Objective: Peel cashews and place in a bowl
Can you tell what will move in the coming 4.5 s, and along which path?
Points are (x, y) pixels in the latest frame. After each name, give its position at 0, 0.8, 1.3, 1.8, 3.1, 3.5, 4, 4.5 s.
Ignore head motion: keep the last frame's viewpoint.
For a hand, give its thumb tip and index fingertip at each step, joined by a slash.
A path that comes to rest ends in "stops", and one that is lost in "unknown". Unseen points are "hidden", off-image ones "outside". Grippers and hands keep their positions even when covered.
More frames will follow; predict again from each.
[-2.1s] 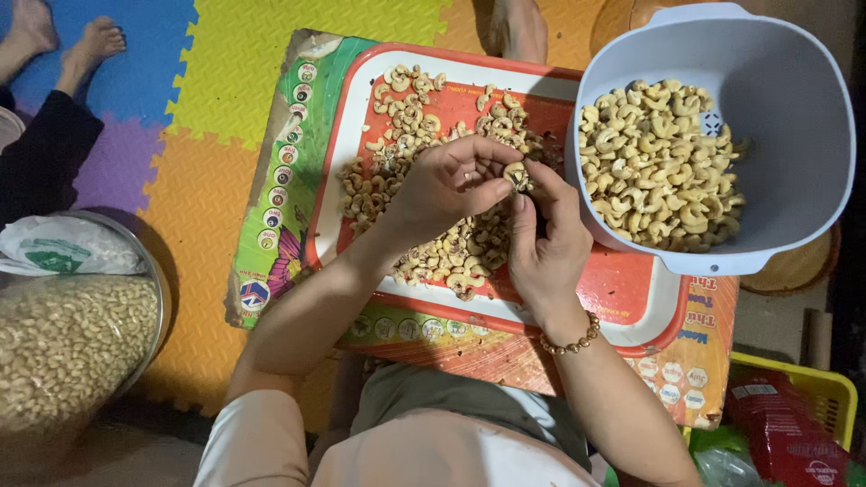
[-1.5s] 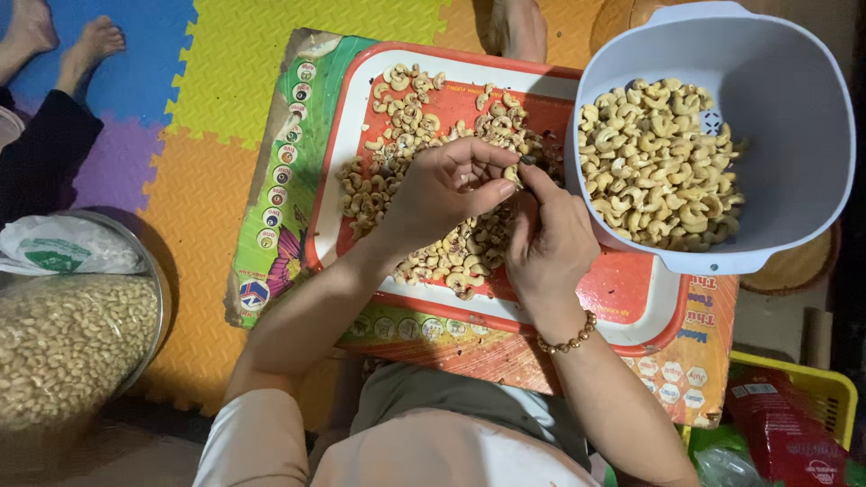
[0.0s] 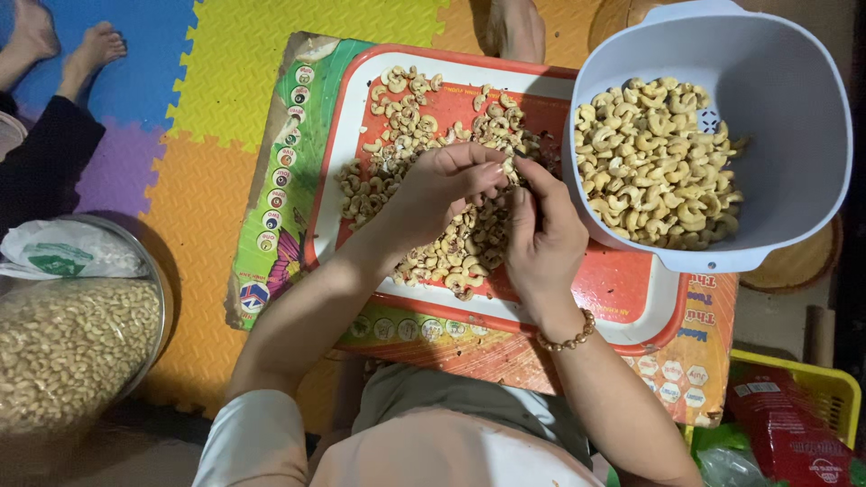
left hand: (495, 172)/(507, 172) (494, 165)/(511, 168) (494, 170)/(509, 174) (482, 150)/(491, 154) (475, 189)/(484, 184) (494, 172)/(489, 161) (439, 199)/(443, 196) (440, 163)/(447, 161)

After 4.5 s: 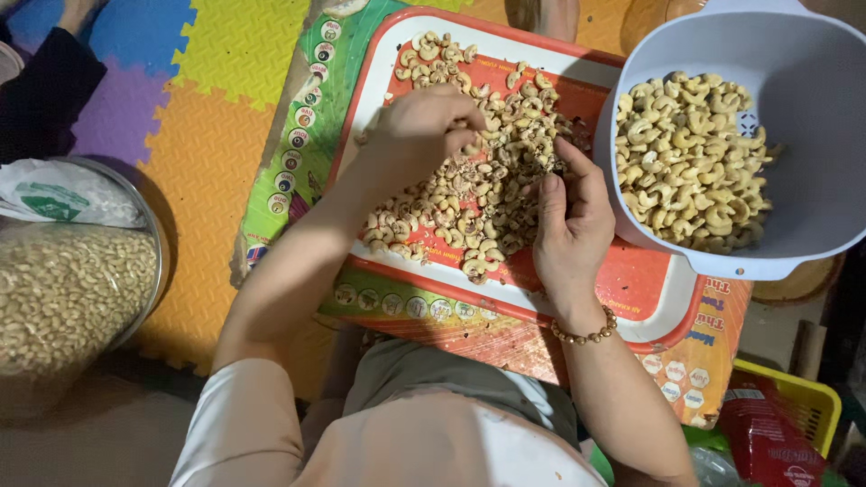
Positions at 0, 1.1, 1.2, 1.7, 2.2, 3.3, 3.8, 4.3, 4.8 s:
small dark peeling knife: (559, 170) (547, 175) (539, 178) (547, 175) (540, 176) (541, 173) (540, 174) (534, 152) (541, 177)
left hand: (473, 139)/(480, 137) (508, 172)/(511, 163) (514, 176)/(518, 163) (512, 170)/(521, 157) stops
right hand: (557, 177)/(562, 144) (544, 183)/(545, 148) (539, 187)/(541, 151) (545, 181)/(551, 142) (539, 180)/(542, 145) (538, 178)/(536, 150) (539, 182)/(537, 148) (544, 181)/(534, 153) (539, 186)/(541, 146)

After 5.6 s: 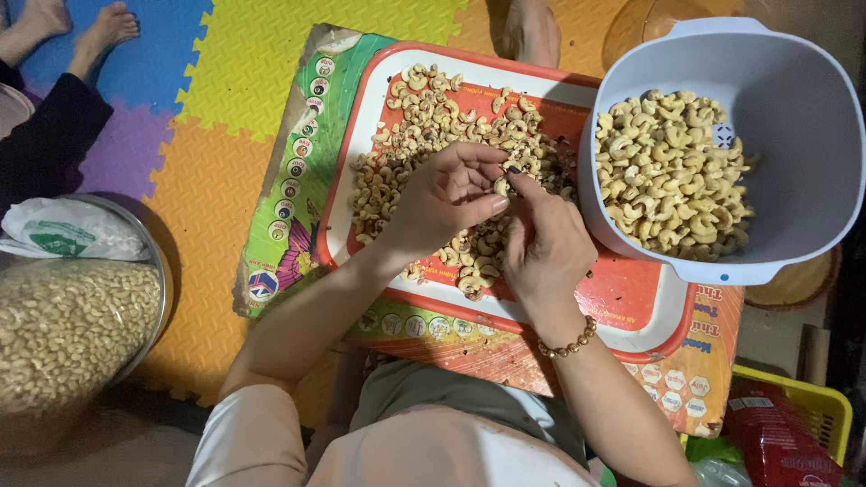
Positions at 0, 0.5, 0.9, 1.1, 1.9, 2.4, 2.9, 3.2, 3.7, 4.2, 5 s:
small dark peeling knife: (517, 192) (519, 197) (521, 197) (518, 197) (523, 193) (522, 195) (522, 194) (514, 174) (536, 189) (538, 187) (519, 196)
left hand: (503, 205)/(500, 161) (502, 198)/(500, 154) (504, 198)/(501, 154) (503, 196)/(498, 152) (501, 194)/(497, 151) (497, 190)/(500, 164) (495, 194)/(504, 176) (497, 196)/(499, 176) (455, 150)/(465, 145) (458, 215)/(453, 211) (482, 194)/(485, 177)
right hand: (520, 202)/(512, 182) (516, 200)/(515, 176) (521, 199)/(515, 179) (518, 200)/(513, 178) (522, 197)/(523, 167) (520, 199)/(521, 168) (520, 197)/(516, 174) (520, 200)/(510, 179) (540, 195)/(533, 169) (542, 190)/(538, 165) (519, 198)/(515, 169)

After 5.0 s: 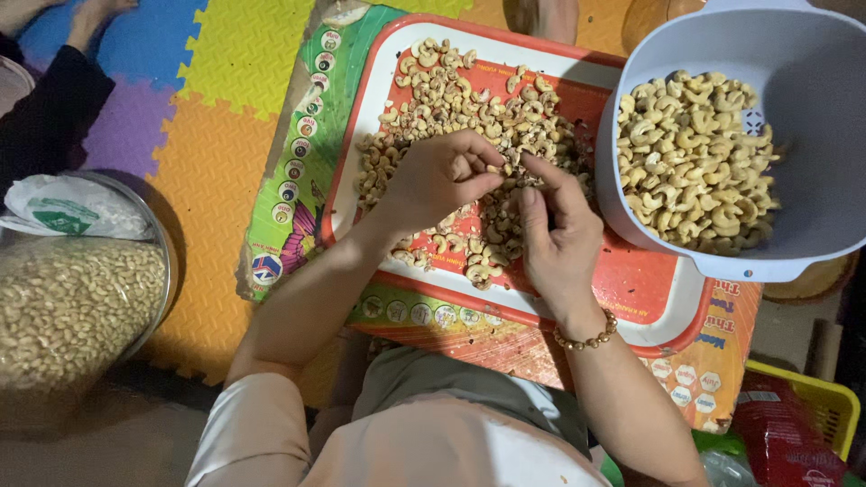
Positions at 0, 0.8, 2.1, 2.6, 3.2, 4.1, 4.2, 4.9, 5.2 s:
small dark peeling knife: (534, 183) (535, 185) (531, 156) (533, 158) (533, 178) (518, 185) (516, 184) (523, 184) (524, 180)
cashew nut: (494, 170) (514, 163) (516, 166) (519, 169) (511, 160) (500, 156) (501, 154) (504, 164) (505, 163)
left hand: (495, 180)/(498, 161) (510, 169)/(514, 153) (511, 163)/(517, 158) (515, 170)/(514, 165) (494, 160)/(500, 161) (490, 148)/(501, 147) (490, 149)/(500, 147) (493, 156)/(506, 146) (495, 158)/(508, 148)
right hand: (535, 185)/(532, 153) (533, 189)/(535, 149) (535, 188)/(529, 154) (536, 184)/(527, 153) (533, 185)/(528, 154) (517, 190)/(511, 160) (516, 191)/(514, 159) (518, 193)/(522, 157) (523, 187)/(522, 157)

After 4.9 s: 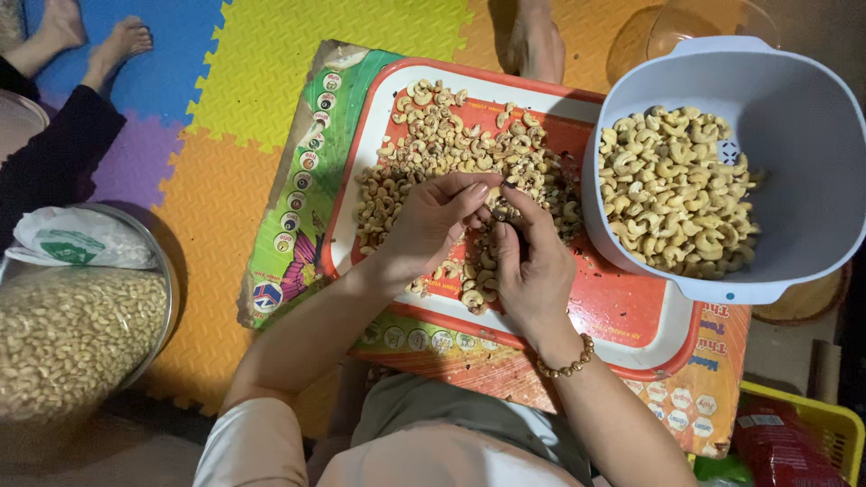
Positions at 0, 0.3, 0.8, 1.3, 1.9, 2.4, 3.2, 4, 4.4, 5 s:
small dark peeling knife: (509, 215) (510, 212) (511, 209) (507, 209) (516, 210) (515, 209) (517, 183) (519, 201) stops
cashew nut: (492, 196) (493, 195) (495, 195) (496, 191) (500, 192) (500, 196) (502, 197) (503, 196) (506, 190) (481, 179)
left hand: (481, 189)/(494, 178) (484, 191)/(496, 180) (484, 192)/(496, 182) (484, 189)/(495, 179) (491, 201)/(503, 175) (493, 204)/(504, 176) (497, 202)/(508, 178) (495, 201)/(504, 180) (489, 198)/(504, 182) (469, 167)/(497, 176)
right hand: (505, 224)/(507, 191) (509, 218)/(508, 190) (509, 215)/(509, 189) (509, 217)/(505, 188) (513, 217)/(517, 183) (513, 215)/(513, 189) (529, 220)/(517, 182) (521, 216)/(517, 188) (520, 214)/(518, 180) (527, 214)/(519, 190)

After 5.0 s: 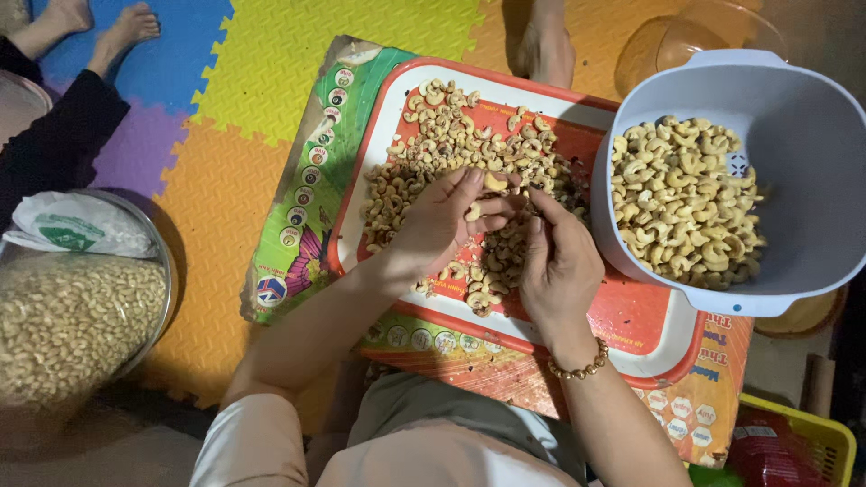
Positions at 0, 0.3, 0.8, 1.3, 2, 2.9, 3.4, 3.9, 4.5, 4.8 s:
small dark peeling knife: (533, 211) (551, 206) (548, 206) (544, 205) (542, 206) (536, 209) (527, 212) (532, 211) stops
cashew nut: (494, 181) (469, 160) hidden hidden hidden hidden hidden hidden hidden hidden
left hand: (483, 169)/(510, 180) (475, 154)/(489, 178) (775, 195)/(764, 173) (464, 152)/(459, 139) (492, 194)/(493, 192) (481, 207)/(473, 208) (499, 189)/(507, 185) (514, 209)/(527, 192) (518, 213)/(527, 187) (519, 218)/(528, 190)
right hand: (540, 218)/(533, 194) (548, 214)/(548, 185) (533, 240)/(539, 239) (545, 216)/(545, 184) (539, 213)/(546, 180) (532, 216)/(540, 180) (531, 224)/(534, 183) (537, 222)/(538, 184) stops

